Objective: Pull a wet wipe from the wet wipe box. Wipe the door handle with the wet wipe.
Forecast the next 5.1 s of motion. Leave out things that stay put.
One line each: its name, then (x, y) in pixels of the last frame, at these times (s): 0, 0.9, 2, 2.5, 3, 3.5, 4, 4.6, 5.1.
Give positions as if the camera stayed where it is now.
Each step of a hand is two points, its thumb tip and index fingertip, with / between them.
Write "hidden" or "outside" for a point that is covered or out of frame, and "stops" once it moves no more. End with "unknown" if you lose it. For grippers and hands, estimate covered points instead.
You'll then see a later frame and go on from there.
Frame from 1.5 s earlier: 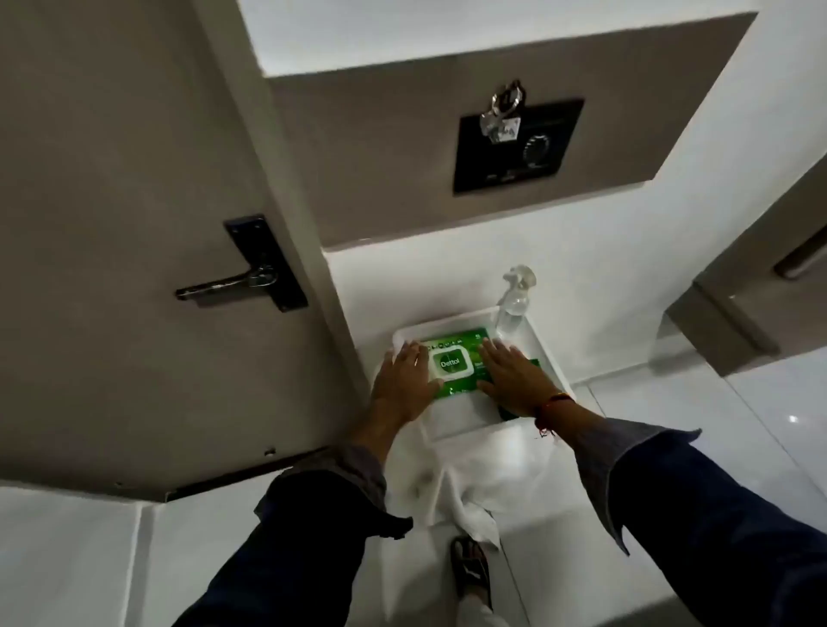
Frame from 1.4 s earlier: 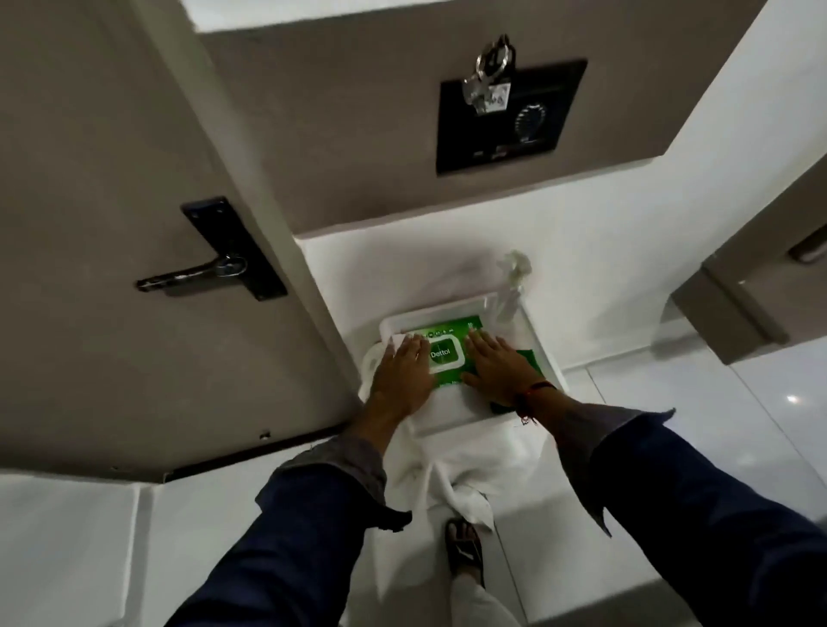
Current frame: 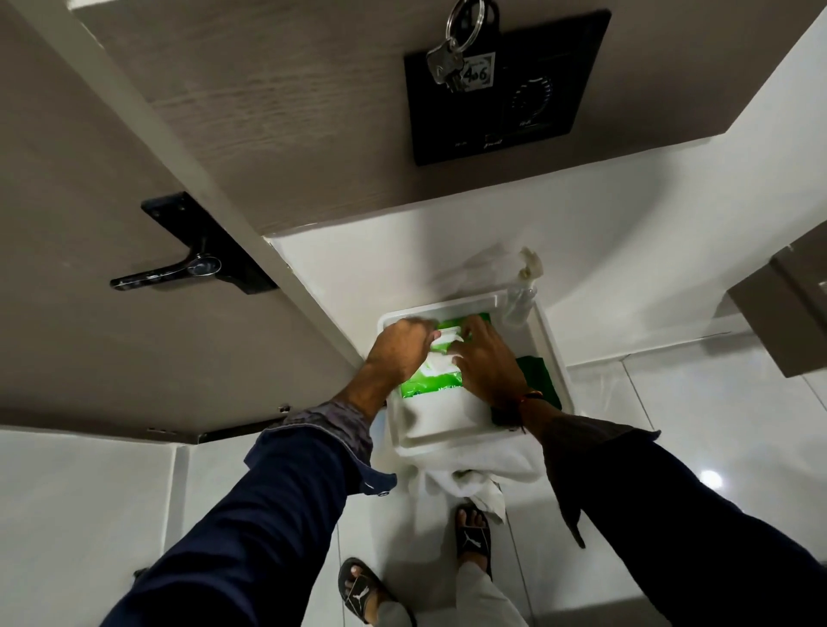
white wet wipe: (446, 340) (357, 324) (119, 307) (134, 287) (154, 281) (200, 262) (207, 271) (197, 266) (198, 261)
left hand: (438, 330)/(429, 338) (334, 318)/(338, 346) (46, 312)/(72, 315) (143, 330)/(125, 286) (165, 335)/(138, 283) (178, 298)/(205, 263) (176, 301)/(202, 266) (191, 308)/(184, 259) (239, 308)/(194, 251)
right hand: (463, 361)/(457, 359) (378, 336)/(381, 340) (128, 285)/(148, 286) (139, 268)/(96, 205) (206, 129)/(191, 27) (206, 127)/(177, 27) (203, 132)/(173, 35) (206, 136)/(175, 42) (211, 136)/(179, 40)

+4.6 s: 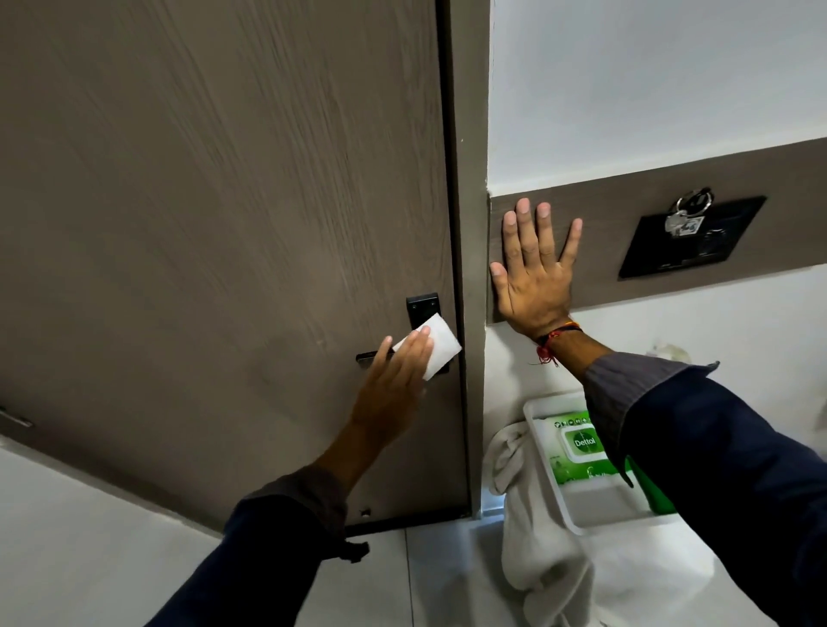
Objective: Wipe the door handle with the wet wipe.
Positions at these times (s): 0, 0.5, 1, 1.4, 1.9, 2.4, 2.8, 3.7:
white wet wipe: (430, 345) (432, 342) (385, 358) (381, 353) (405, 338) (401, 342) (395, 341) (430, 346)
left hand: (418, 379)/(423, 339) (459, 379)/(429, 334) (414, 397)/(379, 352) (434, 373)/(371, 354) (446, 332)/(402, 348) (441, 329)/(394, 354) (451, 354)/(385, 339) (413, 397)/(419, 343)

